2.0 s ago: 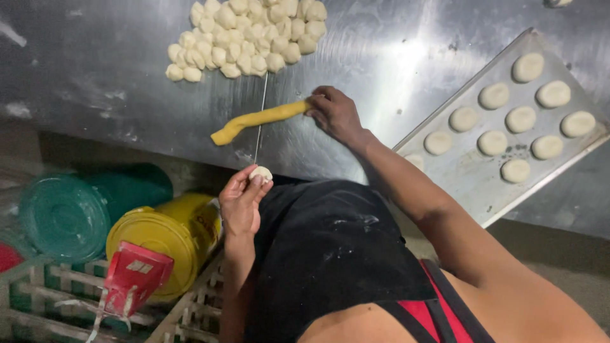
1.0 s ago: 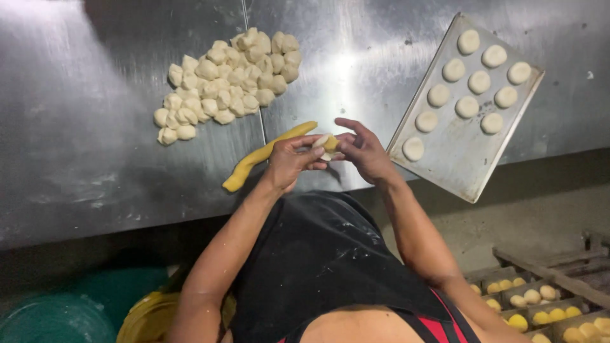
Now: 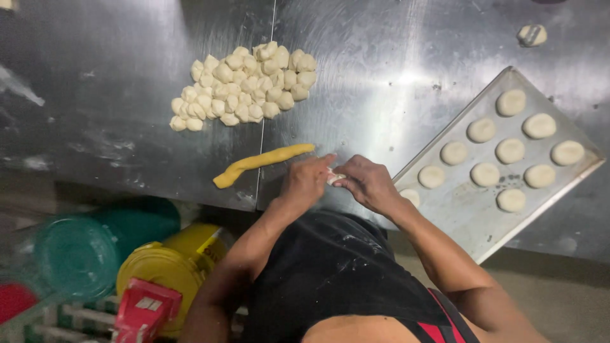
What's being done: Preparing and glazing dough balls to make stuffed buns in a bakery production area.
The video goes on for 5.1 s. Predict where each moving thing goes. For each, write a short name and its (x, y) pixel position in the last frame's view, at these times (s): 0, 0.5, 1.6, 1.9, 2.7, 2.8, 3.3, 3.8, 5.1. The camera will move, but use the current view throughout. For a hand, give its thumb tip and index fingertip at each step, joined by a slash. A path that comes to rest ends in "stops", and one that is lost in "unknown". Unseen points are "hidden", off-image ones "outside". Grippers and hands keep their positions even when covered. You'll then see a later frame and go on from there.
yellow filling rope: (262, 159) (262, 159) (262, 159) (262, 159) (262, 159) (281, 166) (267, 170) stops
white dough ball: (333, 176) (346, 189) (387, 183) (504, 211) (487, 201) stops
white dough ball: hidden hidden (326, 184) (388, 206) (332, 224) (311, 228) (261, 211) (348, 172) (398, 200)
small yellow filling piece: hidden hidden hidden hidden hidden hidden (331, 150) (353, 167) hidden
left hand: (326, 170)/(333, 155) (285, 56)/(288, 44) (313, 185)/(310, 171) (364, 201)/(361, 188) (321, 216)/(314, 201) (302, 223)/(294, 207) (259, 207)/(256, 198) (348, 177)/(355, 157) (349, 150)/(358, 137)
right hand: (337, 184)/(336, 169) (350, 187)/(351, 184) (391, 185)/(396, 169) (495, 217)/(506, 208) (373, 165)/(375, 160) (338, 162)/(337, 156) (324, 157)/(326, 151) (357, 177)/(362, 165) (376, 199)/(371, 180)

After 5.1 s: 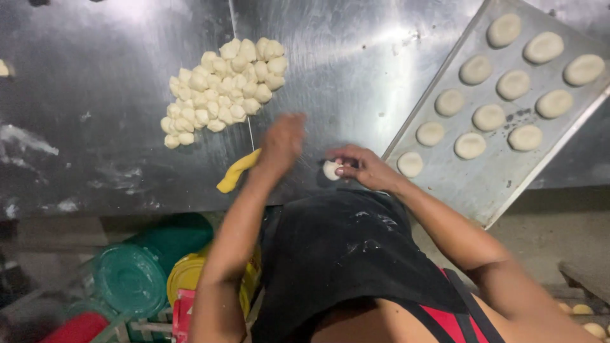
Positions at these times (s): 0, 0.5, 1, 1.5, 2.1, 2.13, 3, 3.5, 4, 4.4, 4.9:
white dough ball: (333, 170) (339, 145) (340, 152) (457, 169) (438, 170) stops
white dough ball: hidden (258, 127) (193, 183) (273, 180) (246, 199) (240, 206) (212, 172) (241, 176) (290, 155) (321, 167) (304, 146)
left hand: (297, 129)/(301, 114) (270, 121)/(268, 114) (217, 176)/(220, 168) (277, 163)/(280, 158) (261, 187)/(265, 176) (258, 192)/(260, 181) (257, 151)/(258, 145) (290, 148)/(292, 136) (308, 147)/(314, 134) (277, 94)/(270, 81) (255, 151)/(245, 142)
right hand: (335, 171)/(326, 153) (339, 147)/(339, 140) (319, 119)/(340, 87) (438, 173)/(446, 160) (339, 147)/(340, 137) (320, 149)/(319, 139) (296, 154)/(295, 134) (299, 152)/(295, 138) (326, 158)/(314, 143) (331, 163)/(325, 152) (317, 135)/(324, 128)

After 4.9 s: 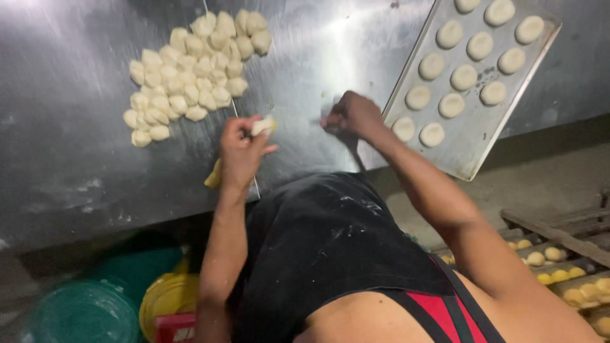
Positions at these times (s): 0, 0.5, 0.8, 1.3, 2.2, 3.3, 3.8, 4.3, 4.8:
yellow filling rope: (215, 174) (215, 174) (215, 174) (215, 174) (242, 158) (231, 149) stops
white dough ball: (335, 122) (343, 137) (380, 139) (478, 131) (483, 125) stops
white dough ball: (262, 126) (219, 175) (262, 162) (334, 158) (217, 215) (215, 201) (275, 134) (271, 137) (295, 156)
small yellow filling piece: hidden hidden hidden hidden hidden (261, 143) (279, 134) (271, 136) hidden
left hand: (269, 133)/(257, 124) (233, 172)/(222, 160) (265, 162)/(254, 150) (343, 160)/(331, 145) (222, 217)/(212, 207) (218, 202)/(208, 192) (277, 145)/(273, 125) (274, 136)/(272, 122) (287, 151)/(290, 143)
right hand: (325, 116)/(331, 109) (321, 110)/(332, 75) (390, 149)/(391, 136) (472, 142)/(486, 128) (241, 155)/(234, 113) (266, 147)/(263, 138) (286, 138)/(288, 127) (281, 147)/(259, 129) (300, 160)/(293, 149)

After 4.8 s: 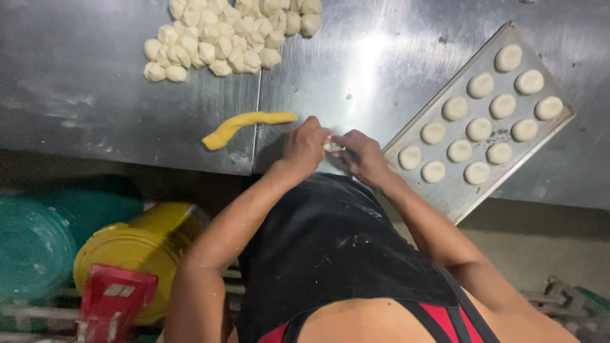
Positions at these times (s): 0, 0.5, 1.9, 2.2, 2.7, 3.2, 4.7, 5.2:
metal baking tray: (479, 127) (479, 127) (479, 127) (479, 127) (486, 150) (433, 135) (422, 113) (422, 113)
white dough ball: (459, 151) (459, 151) (459, 151) (459, 151) (458, 167) (421, 154) (420, 137) (420, 137)
white dough ball: (433, 171) (433, 171) (433, 171) (433, 171) (430, 186) (399, 179) (384, 164) (384, 164)
white dough ball: (477, 172) (477, 172) (477, 172) (477, 172) (475, 190) (445, 172) (434, 155) (434, 155)
white dough ball: (333, 145) (330, 138) (447, 204) (491, 215) (466, 221) (438, 205) (418, 183) (418, 183)
left hand: (326, 138)/(331, 132) (282, 132)/(277, 106) (345, 160)/(345, 150) (396, 172)/(396, 162) (408, 150)/(397, 151) (360, 155)/(354, 157) (452, 77)/(452, 23) (435, 108)/(435, 68)
right hand: (336, 150)/(334, 138) (333, 139)/(334, 132) (437, 204)/(444, 197) (461, 218)/(486, 215) (498, 224)/(491, 218) (463, 200)/(462, 199) (466, 90)/(496, 68) (436, 80)/(465, 52)

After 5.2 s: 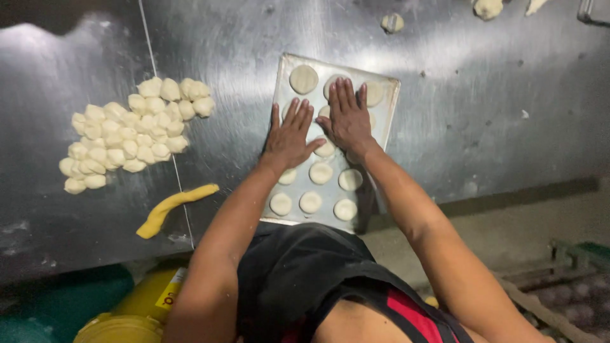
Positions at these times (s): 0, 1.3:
left hand: (323, 143)/(311, 109) (330, 174)/(320, 133)
right hand: (317, 118)/(333, 86) (339, 160)/(356, 133)

